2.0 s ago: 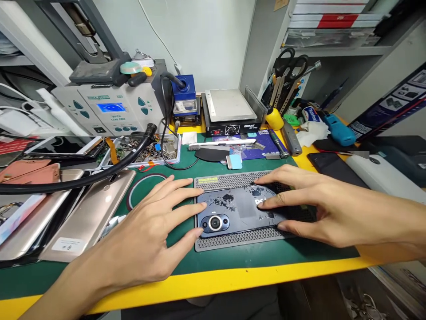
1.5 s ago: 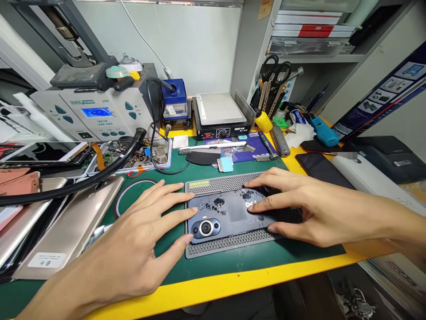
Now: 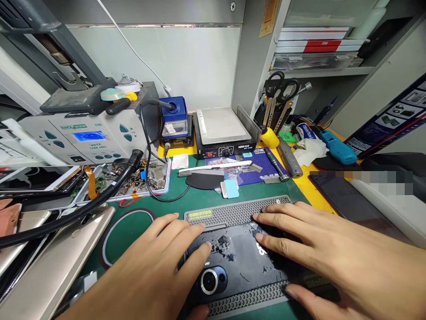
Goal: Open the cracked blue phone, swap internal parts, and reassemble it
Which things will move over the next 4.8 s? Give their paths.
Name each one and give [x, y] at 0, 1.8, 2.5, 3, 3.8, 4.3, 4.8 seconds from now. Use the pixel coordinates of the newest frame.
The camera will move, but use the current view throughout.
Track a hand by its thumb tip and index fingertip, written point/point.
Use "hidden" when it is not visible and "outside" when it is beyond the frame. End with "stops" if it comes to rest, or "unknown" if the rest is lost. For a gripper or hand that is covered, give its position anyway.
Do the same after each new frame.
dark blue smartphone: [238, 262] [239, 258] [257, 267] [262, 272] [288, 303] outside hidden
left hand: [206, 298]/[208, 255] [213, 274]/[222, 231] [208, 282]/[233, 236] [221, 284]/[246, 242] [208, 294]/[247, 267] unknown
right hand: [298, 284]/[257, 245] [285, 252]/[263, 216] [294, 241]/[277, 231] [296, 257]/[277, 233] [317, 305]/[297, 268] unknown

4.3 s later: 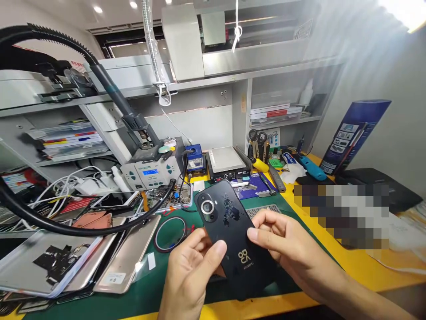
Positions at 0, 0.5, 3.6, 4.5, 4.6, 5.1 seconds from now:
dark blue smartphone: [236, 240] [236, 271] outside [213, 276] [212, 275] [212, 280]
left hand: [233, 239]/[231, 235] [223, 265]/[229, 252] [210, 290]/[255, 294] [197, 265]/[221, 245] [194, 263]/[219, 246] [195, 271]/[215, 251]
right hand: [246, 238]/[257, 236] [248, 268]/[235, 211] [240, 241]/[230, 232] outside/[202, 303] outside/[198, 292] outside/[200, 277]

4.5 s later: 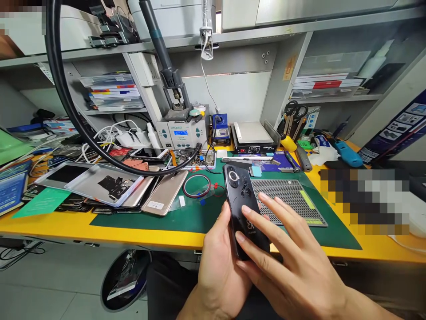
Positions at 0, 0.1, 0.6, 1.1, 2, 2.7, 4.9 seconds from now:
dark blue smartphone: [244, 212] [243, 211] [241, 215] [242, 216] [229, 200] [219, 199] [272, 263]
left hand: [229, 203]/[252, 193] [226, 202]/[250, 193] [224, 209]/[243, 199] [222, 208]/[244, 196] [214, 191]/[229, 186] [202, 196]/[213, 182] unknown
right hand: [242, 263]/[236, 224] [238, 260]/[233, 217] [246, 262]/[236, 207] [245, 259]/[234, 199] [260, 230]/[252, 227] [248, 248]/[263, 211] [286, 214]/[273, 222]

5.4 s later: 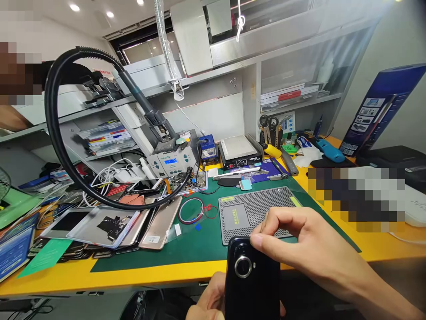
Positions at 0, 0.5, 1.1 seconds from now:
dark blue smartphone: [253, 286] [250, 285] [230, 214]
right hand: [248, 234]/[268, 249] [243, 216]/[264, 230] [246, 225]/[227, 215]

